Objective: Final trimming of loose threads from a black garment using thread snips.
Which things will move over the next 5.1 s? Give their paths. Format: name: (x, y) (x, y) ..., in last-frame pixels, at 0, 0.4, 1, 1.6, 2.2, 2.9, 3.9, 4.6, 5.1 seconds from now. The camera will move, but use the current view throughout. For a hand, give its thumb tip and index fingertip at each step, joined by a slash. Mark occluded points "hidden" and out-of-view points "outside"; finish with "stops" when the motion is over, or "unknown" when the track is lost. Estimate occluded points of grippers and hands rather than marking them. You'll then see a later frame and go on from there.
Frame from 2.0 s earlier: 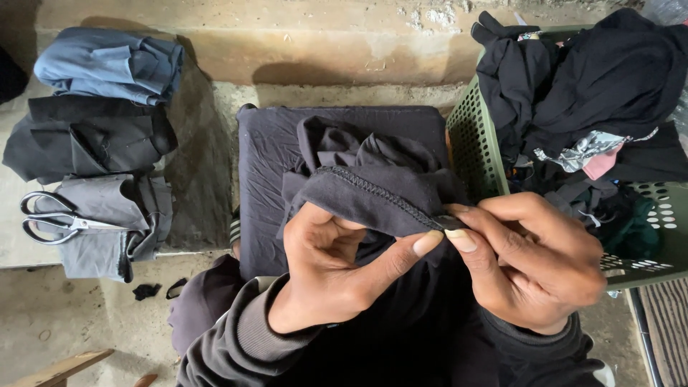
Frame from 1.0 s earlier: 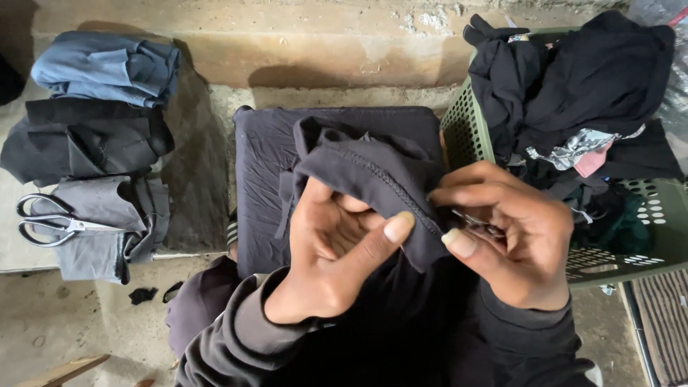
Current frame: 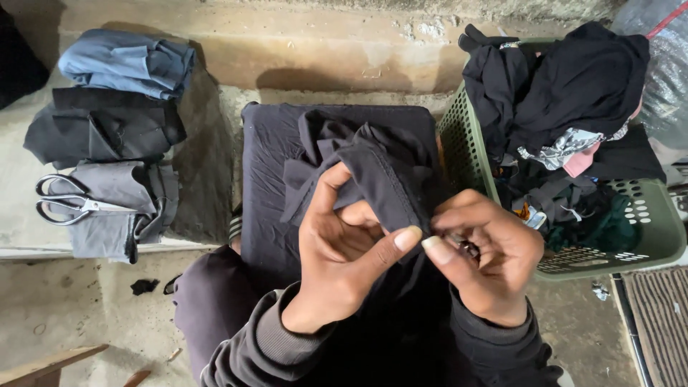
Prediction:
small metal thread snips: (462, 245) (467, 236) (496, 238) (470, 254) (475, 242) (464, 234) (468, 239) (524, 188) (469, 216)
left hand: (410, 237)/(364, 164) (424, 256)/(381, 181) (420, 249)/(339, 160) (409, 234)/(309, 146) (413, 245)/(384, 188) (417, 240)/(398, 198) (409, 239)/(380, 196) (443, 243)/(432, 182) (449, 258)/(445, 243)
right hand: (434, 241)/(437, 228) (432, 229)/(432, 228) (460, 223)/(458, 240) (429, 234)/(435, 236) (450, 237)/(445, 225) (471, 248)/(449, 216) (443, 247)/(442, 219) (490, 171)/(485, 195) (433, 204)/(437, 213)

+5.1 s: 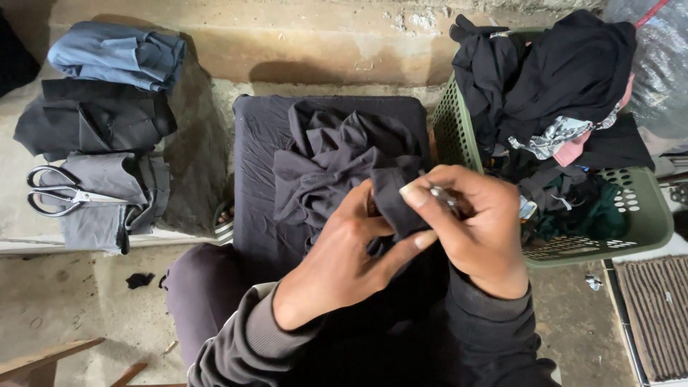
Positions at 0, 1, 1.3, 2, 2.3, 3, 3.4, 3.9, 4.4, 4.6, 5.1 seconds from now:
black garment: (349, 172) (343, 205) (341, 196) (330, 211) (326, 209) (342, 209) (335, 210) (328, 197) (333, 204) (332, 210) (331, 216)
small metal thread snips: (447, 200) (478, 273) (507, 287) (487, 286) (481, 286) (482, 279) (481, 280) (453, 235) (464, 263) (465, 272) (489, 288)
left hand: (426, 242)/(424, 228) (423, 272)/(395, 289) (413, 260)/(393, 225) (423, 295)/(360, 192) (407, 254)/(388, 183) (407, 288)/(323, 172) (400, 278)/(286, 176) (398, 223)/(363, 187) (405, 262)/(396, 227) (410, 286)/(397, 239) (416, 311)/(400, 251)
right hand: (411, 190)/(416, 199) (452, 239)/(451, 242) (465, 263)/(468, 267) (443, 259)/(445, 269) (442, 266)/(448, 270) (447, 263)/(447, 285) (446, 265)/(446, 281) (427, 216)/(445, 270) (434, 244)/(432, 264) (421, 265)/(443, 247) (444, 268)/(447, 291)

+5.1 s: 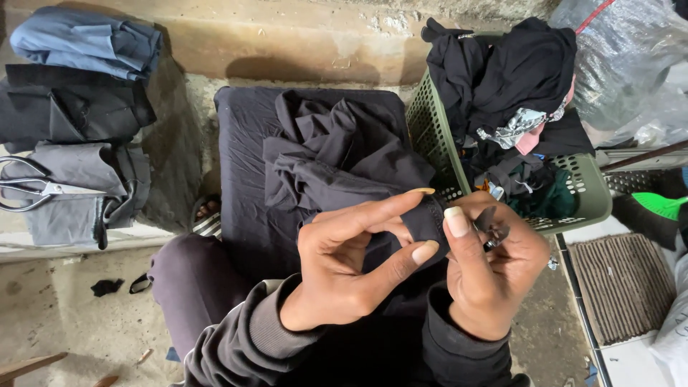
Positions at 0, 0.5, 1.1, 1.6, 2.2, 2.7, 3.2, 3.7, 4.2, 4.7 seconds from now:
small metal thread snips: (490, 229) (479, 230) (449, 242) (447, 243) (447, 245) (446, 242) stops
left hand: (431, 250)/(418, 195) (423, 240)/(409, 195) (421, 237)/(407, 197) (425, 238)/(411, 199) (426, 241)/(415, 202) stops
right hand: (452, 215)/(452, 239) (453, 223)/(444, 222) (459, 248)/(446, 224) (452, 244)/(445, 224) (453, 244)/(446, 229) (452, 238)/(446, 225) stops

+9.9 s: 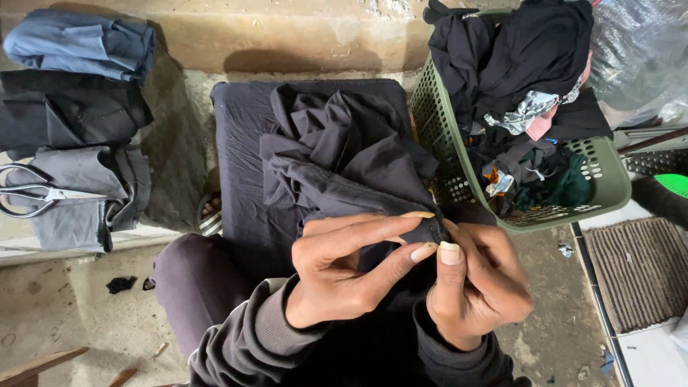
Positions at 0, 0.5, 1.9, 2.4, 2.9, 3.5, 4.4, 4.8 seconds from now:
left hand: (427, 250)/(414, 220) (426, 251)/(415, 220) (428, 247)/(419, 218) (427, 243)/(368, 161) (425, 242)/(364, 162) (426, 243)/(368, 166) (425, 249)/(367, 173) (428, 246)/(377, 169)

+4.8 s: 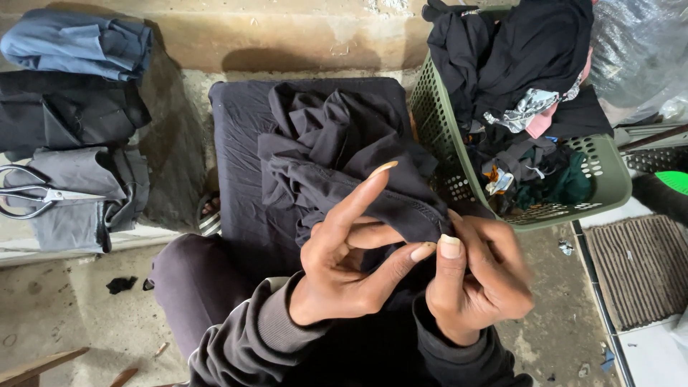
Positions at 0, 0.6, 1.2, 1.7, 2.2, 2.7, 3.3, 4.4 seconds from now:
black garment: (349, 174) (349, 174) (351, 173) (351, 173) (352, 173) (363, 179) (349, 167) (341, 176)
small metal thread snips: (448, 229) (447, 223) (451, 227) (450, 225) (472, 217) (469, 239) (466, 268) (517, 215)
left hand: (426, 245)/(375, 169) (423, 240)/(375, 169) (426, 245)/(378, 170) (425, 244)/(382, 174) (427, 245)/(381, 169) (422, 243)/(380, 145) (402, 221)/(387, 175) (424, 236)/(405, 190)
right hand: (452, 236)/(449, 218) (451, 231)/(446, 215) (455, 235)/(448, 220) (455, 233)/(450, 219) (474, 229)/(469, 209) (442, 245)/(437, 225) (430, 253)/(440, 252) (495, 194)/(479, 218)

